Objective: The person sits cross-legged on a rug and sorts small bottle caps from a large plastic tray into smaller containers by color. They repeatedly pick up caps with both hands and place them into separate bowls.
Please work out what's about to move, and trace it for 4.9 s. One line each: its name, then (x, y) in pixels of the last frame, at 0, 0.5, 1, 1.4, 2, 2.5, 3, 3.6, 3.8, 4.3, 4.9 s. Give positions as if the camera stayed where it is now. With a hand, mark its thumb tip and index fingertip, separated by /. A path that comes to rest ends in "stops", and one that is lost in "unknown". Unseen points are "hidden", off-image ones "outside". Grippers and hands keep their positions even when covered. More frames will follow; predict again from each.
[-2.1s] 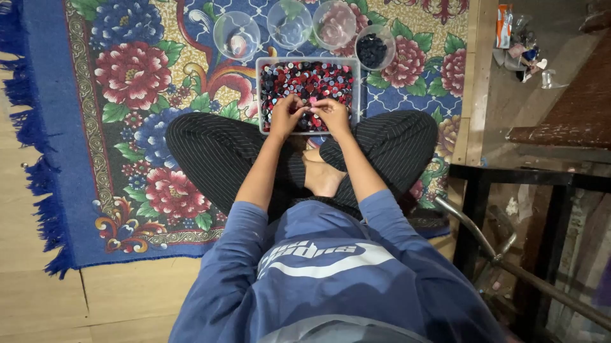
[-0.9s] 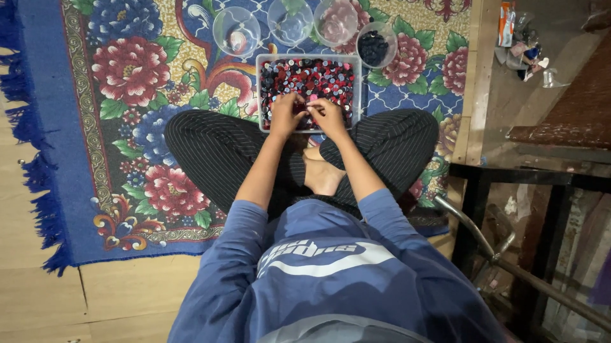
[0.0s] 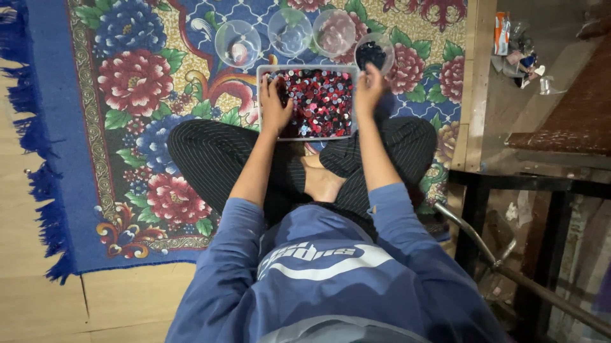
small dark cap: hidden hidden hidden hidden hidden hidden hidden (319, 104) (336, 94) hidden hidden
left hand: (291, 98)/(278, 78) (295, 109)/(285, 77) (294, 118)/(293, 99) (293, 108)/(297, 98) (301, 109)/(302, 102) (303, 112)/(303, 105) (305, 112)/(302, 107) (304, 110)/(303, 103) (303, 109)/(300, 102) (300, 107)/(300, 103) (304, 111)/(304, 109)
right hand: (362, 71)/(368, 62) (306, 99)/(318, 72) (301, 116)/(301, 104) (311, 110)/(308, 103) (306, 110)/(307, 99) (307, 109)/(308, 105) (310, 109)/(310, 105) (323, 102)/(320, 99) (337, 94)/(337, 91) (345, 73)/(353, 63) (306, 110)/(307, 103)

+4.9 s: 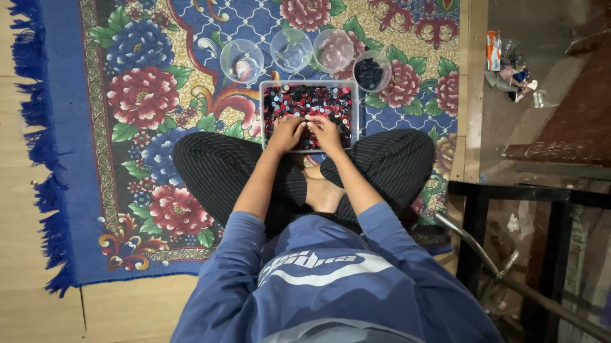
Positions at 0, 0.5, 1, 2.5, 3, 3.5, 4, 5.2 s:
small dark cap: hidden hidden (307, 122) (309, 123) (367, 83) hidden hidden hidden
right hand: (308, 122)/(308, 116) (310, 123)/(308, 114) (308, 123)/(307, 116) (310, 122)/(311, 116) (364, 84)/(371, 75) (306, 125)/(307, 117) (318, 117)/(319, 113) (308, 124)/(306, 120)

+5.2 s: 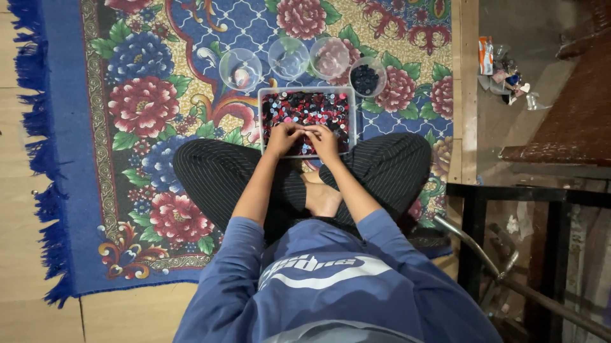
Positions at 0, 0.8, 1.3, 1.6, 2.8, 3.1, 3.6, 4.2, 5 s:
small dark cap: (305, 131) (339, 107) hidden hidden hidden hidden hidden hidden hidden
small dark cap: hidden hidden hidden hidden hidden hidden (312, 129) (344, 105) hidden
left hand: (304, 131)/(306, 126) (304, 140)/(304, 134) (303, 133)/(304, 129) (301, 131)/(303, 129) (292, 122)/(288, 111) (296, 131)/(298, 124) (297, 130)/(292, 127) (297, 128)/(294, 126) (303, 131)/(302, 127)
right hand: (305, 131)/(303, 127) (338, 110)/(340, 103) (341, 105)/(346, 100) (301, 137)/(304, 124) (315, 130)/(313, 123) (307, 135)/(307, 129) (311, 130)/(311, 129) (344, 103)/(345, 101) (306, 132)/(307, 125)

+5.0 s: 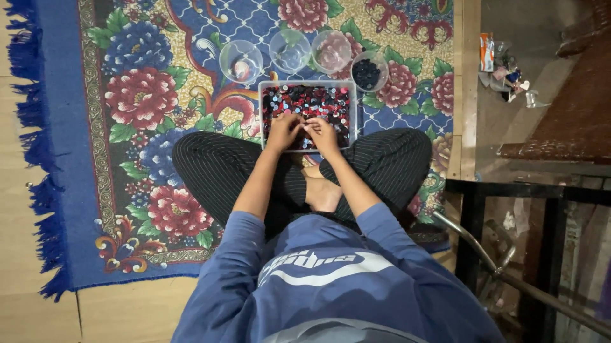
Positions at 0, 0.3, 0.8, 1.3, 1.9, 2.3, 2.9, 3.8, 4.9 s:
small dark cap: hidden (306, 126) (364, 82) hidden hidden hidden hidden hidden hidden
left hand: (303, 125)/(302, 121) (303, 126)/(302, 119) (301, 129)/(301, 120) (309, 135)/(290, 112) (301, 142)/(290, 118) (297, 130)/(296, 111) (290, 120)/(287, 110) (302, 132)/(302, 115) (301, 130)/(301, 119)
right hand: (306, 126)/(307, 119) (307, 125)/(307, 122) (356, 86)/(362, 78) (315, 133)/(326, 115) (310, 136)/(325, 119) (306, 122)/(316, 114) (317, 126)/(322, 111) (315, 127)/(307, 118) (326, 119)/(332, 114)

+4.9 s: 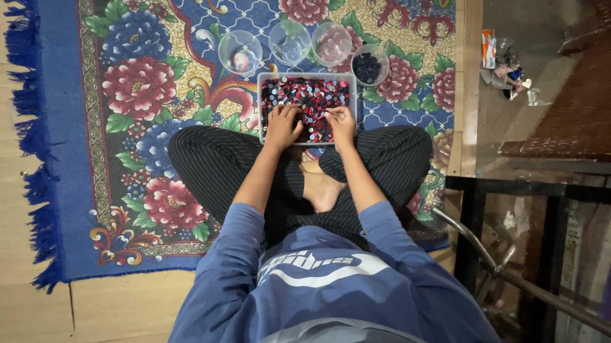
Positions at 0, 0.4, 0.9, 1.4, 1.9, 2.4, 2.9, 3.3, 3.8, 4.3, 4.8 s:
small dark cap: (326, 112) (332, 107) (371, 74) hidden hidden hidden hidden hidden hidden hidden hidden
small dark cap: hidden hidden hidden hidden hidden hidden hidden hidden hidden (323, 110) (342, 100)
left hand: (300, 123)/(300, 112) (300, 122)/(299, 113) (301, 122)/(300, 114) (302, 124)/(302, 113) (304, 125)/(299, 121) (303, 123)/(300, 119) (303, 105)/(306, 99) (307, 108)/(304, 104) (304, 112)/(303, 107) (302, 111)/(305, 108) (308, 117)/(306, 113)
right hand: (325, 113)/(332, 108) (331, 108)/(338, 102) (370, 75)/(376, 71) (328, 107)/(327, 97) (307, 109)/(311, 98) (318, 105)/(317, 100) (317, 115)/(315, 112) (318, 114)/(317, 111) (318, 113)/(317, 111) (326, 110)/(322, 106) (341, 105)/(345, 97)

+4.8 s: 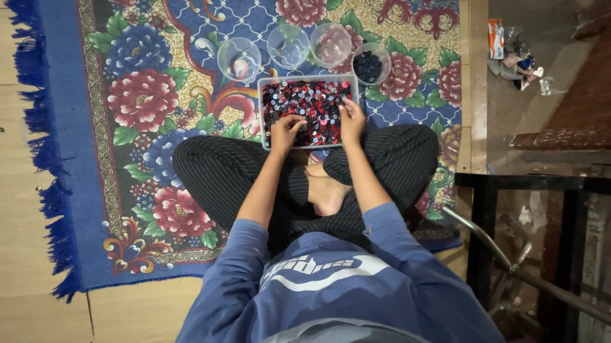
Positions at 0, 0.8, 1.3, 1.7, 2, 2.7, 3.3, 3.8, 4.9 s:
small dark cap: hidden hidden (309, 118) (320, 113) (354, 82) hidden hidden hidden hidden
left hand: (308, 121)/(305, 117) (304, 122)/(305, 118) (287, 109)/(298, 111) (291, 118)/(293, 109) (290, 116)/(287, 111) (308, 126)/(304, 116) (311, 126)/(309, 117) (311, 125)/(309, 120) (308, 126)/(306, 122)
right hand: (340, 106)/(345, 98) (303, 124)/(303, 116) (310, 120)/(309, 115) (320, 114)/(319, 109) (353, 81)/(356, 76) (323, 117)/(322, 111) (317, 118)/(317, 114) (313, 122)/(312, 118) (320, 116)/(321, 111)

